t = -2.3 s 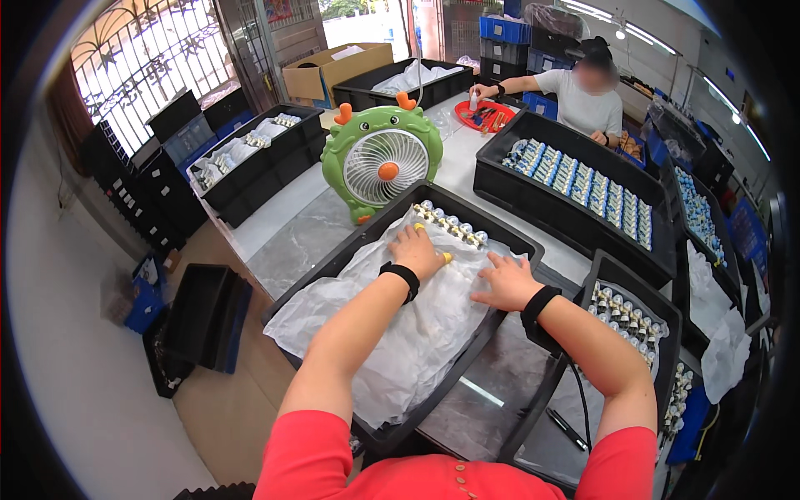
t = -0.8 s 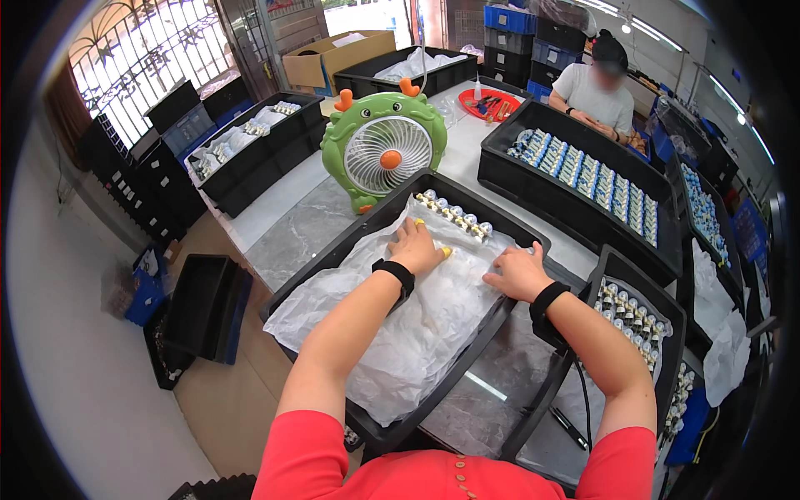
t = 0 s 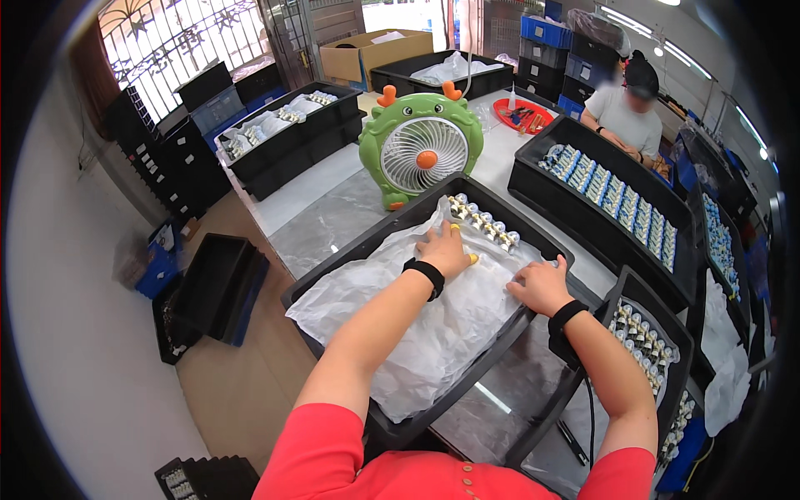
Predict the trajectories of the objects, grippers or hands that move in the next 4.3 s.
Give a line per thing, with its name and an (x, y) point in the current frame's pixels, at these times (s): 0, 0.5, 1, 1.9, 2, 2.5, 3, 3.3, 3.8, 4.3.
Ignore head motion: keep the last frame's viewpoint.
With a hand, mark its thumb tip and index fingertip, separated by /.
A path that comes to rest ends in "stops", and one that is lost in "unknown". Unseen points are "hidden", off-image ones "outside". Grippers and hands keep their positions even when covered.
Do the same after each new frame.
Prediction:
white tissue paper sheet: (412, 319) (411, 317) (413, 317) (411, 321) (410, 322) (411, 319) (409, 320) (411, 316) (418, 319) (427, 310)
left hand: (472, 260)/(451, 229) (473, 260)/(458, 230) (482, 266)/(461, 230) (477, 269)/(462, 233) (476, 270)/(462, 236) (473, 264)/(461, 237) (473, 265)/(463, 238) (470, 258)/(456, 229) (470, 250)/(451, 225) (470, 237)/(453, 221)
right hand: (512, 286)/(520, 287) (511, 286)/(520, 284) (513, 287)/(524, 285) (492, 286)/(499, 265) (489, 286)/(498, 265) (494, 293)/(507, 274) (484, 290)/(498, 265) (482, 288)/(501, 266) (487, 294)/(505, 269) (490, 294)/(506, 263)

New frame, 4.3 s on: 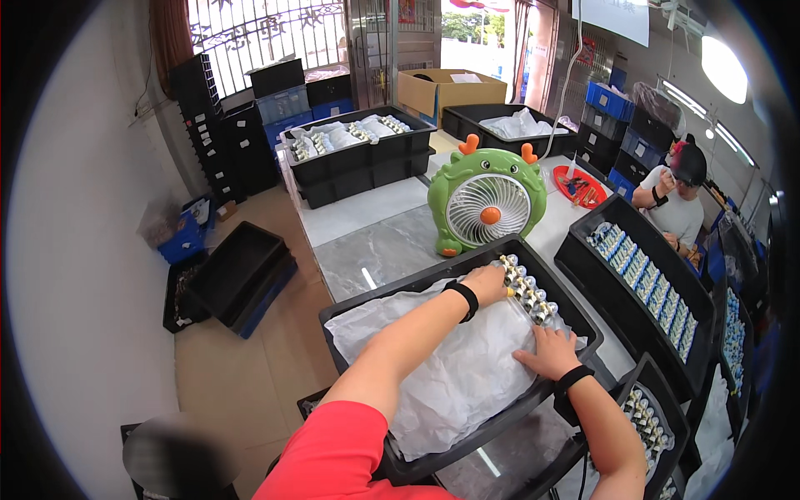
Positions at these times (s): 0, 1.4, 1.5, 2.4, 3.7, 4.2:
white tissue paper sheet: (452, 359) (442, 335) stops
left hand: (510, 298)/(496, 279) (523, 435)/(537, 408) (530, 426)/(543, 401) (576, 446)/(584, 431) (572, 493)/(576, 488) (566, 499)/(570, 493)
right hand: (516, 356)/(537, 329) (528, 340)/(540, 325) (530, 344)/(541, 328) (601, 491)/(609, 474) (602, 470)/(607, 460) (604, 466)/(607, 458)

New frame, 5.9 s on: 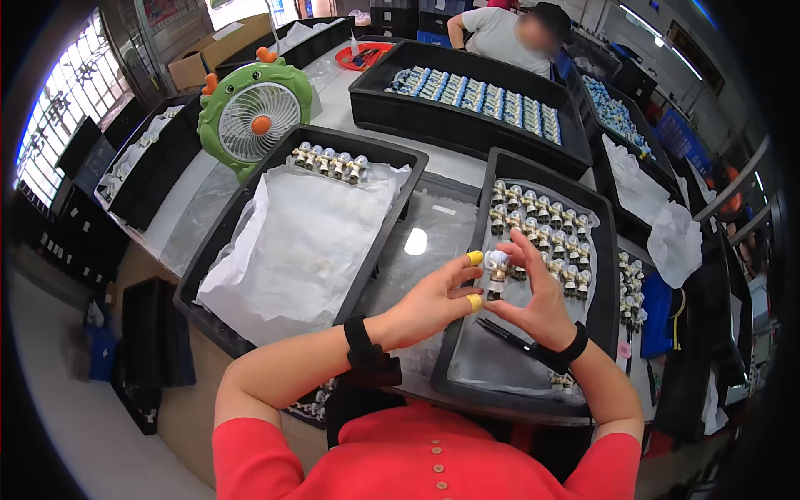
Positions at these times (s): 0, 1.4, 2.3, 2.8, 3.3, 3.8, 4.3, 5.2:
white tissue paper sheet: (300, 250) (300, 250) (300, 250) (300, 250) (300, 250) (300, 250) (300, 250) (284, 238)
small white and gold figurine: (496, 274) (476, 293) (476, 294) (428, 168) (377, 166) (379, 173) (377, 174) (371, 175)
left hand: (479, 297)/(479, 258) (465, 265)/(492, 268) (468, 268)/(493, 270) (421, 145)/(433, 148) (377, 168)/(369, 159) (376, 175)/(371, 163) (406, 168)/(400, 157) (376, 190)/(380, 184)
right hand: (490, 307)/(513, 232) (467, 334)/(506, 249) (471, 333)/(505, 246) (487, 317)/(515, 240) (502, 304)/(526, 238) (506, 296)/(526, 237) (513, 271)/(515, 252) (511, 276)/(513, 259)

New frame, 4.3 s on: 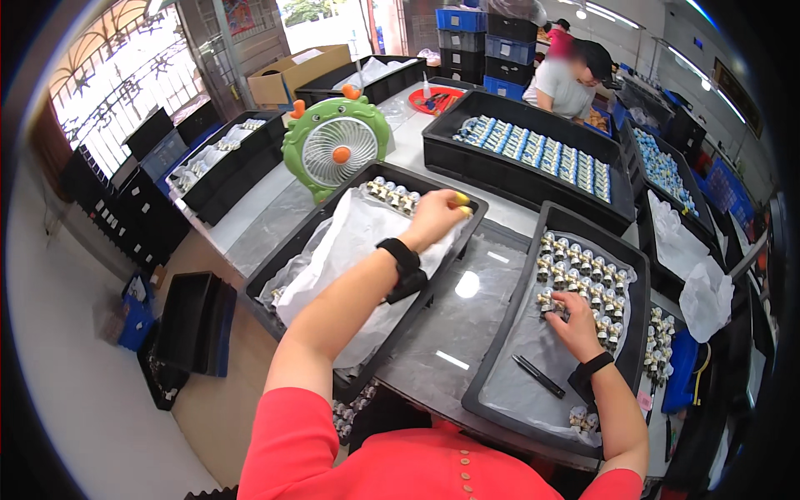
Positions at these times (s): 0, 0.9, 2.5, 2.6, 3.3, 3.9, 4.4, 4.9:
white tissue paper sheet: (354, 250) (354, 258) (355, 254) (355, 252) (334, 266) (331, 264) stops
left hand: (467, 213)/(462, 203) (439, 229)/(442, 224) (430, 232)/(433, 227) (428, 232)/(431, 227) (377, 224)/(373, 221) (373, 225)/(369, 223) (371, 223)/(367, 223) (371, 213)/(371, 218)

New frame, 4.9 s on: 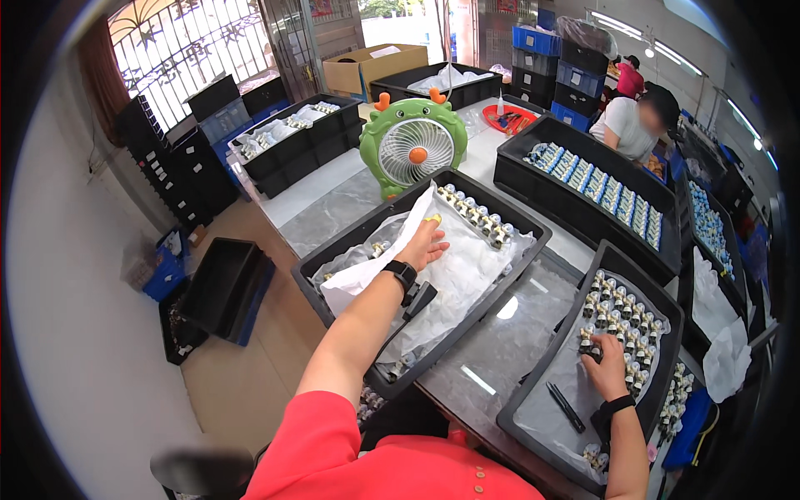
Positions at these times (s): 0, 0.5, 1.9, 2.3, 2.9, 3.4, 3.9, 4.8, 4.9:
white tissue paper sheet: (388, 256) (385, 259) (411, 291) (405, 299) stops
left hand: (438, 219)/(435, 223) (446, 214)/(444, 211) (457, 244)/(454, 223) (452, 250)/(453, 225) (469, 264)/(477, 242) (472, 266)/(479, 245) (472, 264)/(479, 243) (479, 279)/(481, 253) (478, 279)/(480, 252)
right hand: (587, 360)/(594, 342) (584, 361)/(592, 343) (493, 251)/(495, 240) (496, 237)/(496, 217) (493, 242)/(494, 225) (494, 242)/(496, 222) (495, 244)/(496, 220) (582, 347)/(587, 327) (584, 354)/(590, 335)

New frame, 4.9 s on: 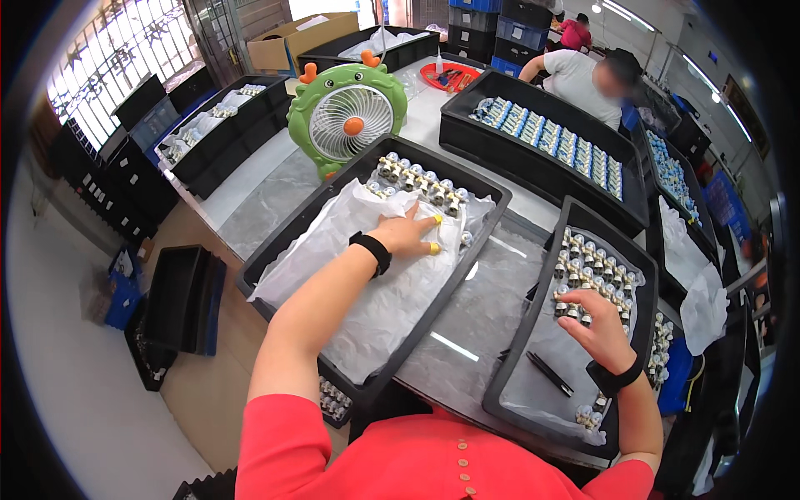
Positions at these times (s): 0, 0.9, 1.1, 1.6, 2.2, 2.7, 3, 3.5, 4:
white tissue paper sheet: (358, 281) (351, 256) (372, 252) (381, 265) (446, 280) (454, 296) (453, 294) (456, 294) (460, 284)
small white and gold figurine: (564, 306) (564, 306) (564, 306) (564, 306) (564, 298) (559, 326) (556, 325) (552, 327) (555, 331)
left hand: (437, 252)/(435, 221) (441, 267)/(436, 245) (444, 269)/(444, 249) (467, 243)/(468, 235) (521, 293)/(521, 276) (550, 323)/(559, 303) (544, 336)/(554, 303) (545, 338)/(545, 302) (539, 309)/(553, 316)
right hand: (565, 322)/(568, 301) (572, 324)/(577, 310) (570, 324)/(574, 311) (567, 324)/(571, 311) (553, 316)/(559, 277) (539, 349)/(575, 287) (536, 352)/(571, 289) (532, 351)/(568, 299) (529, 357)/(572, 295)

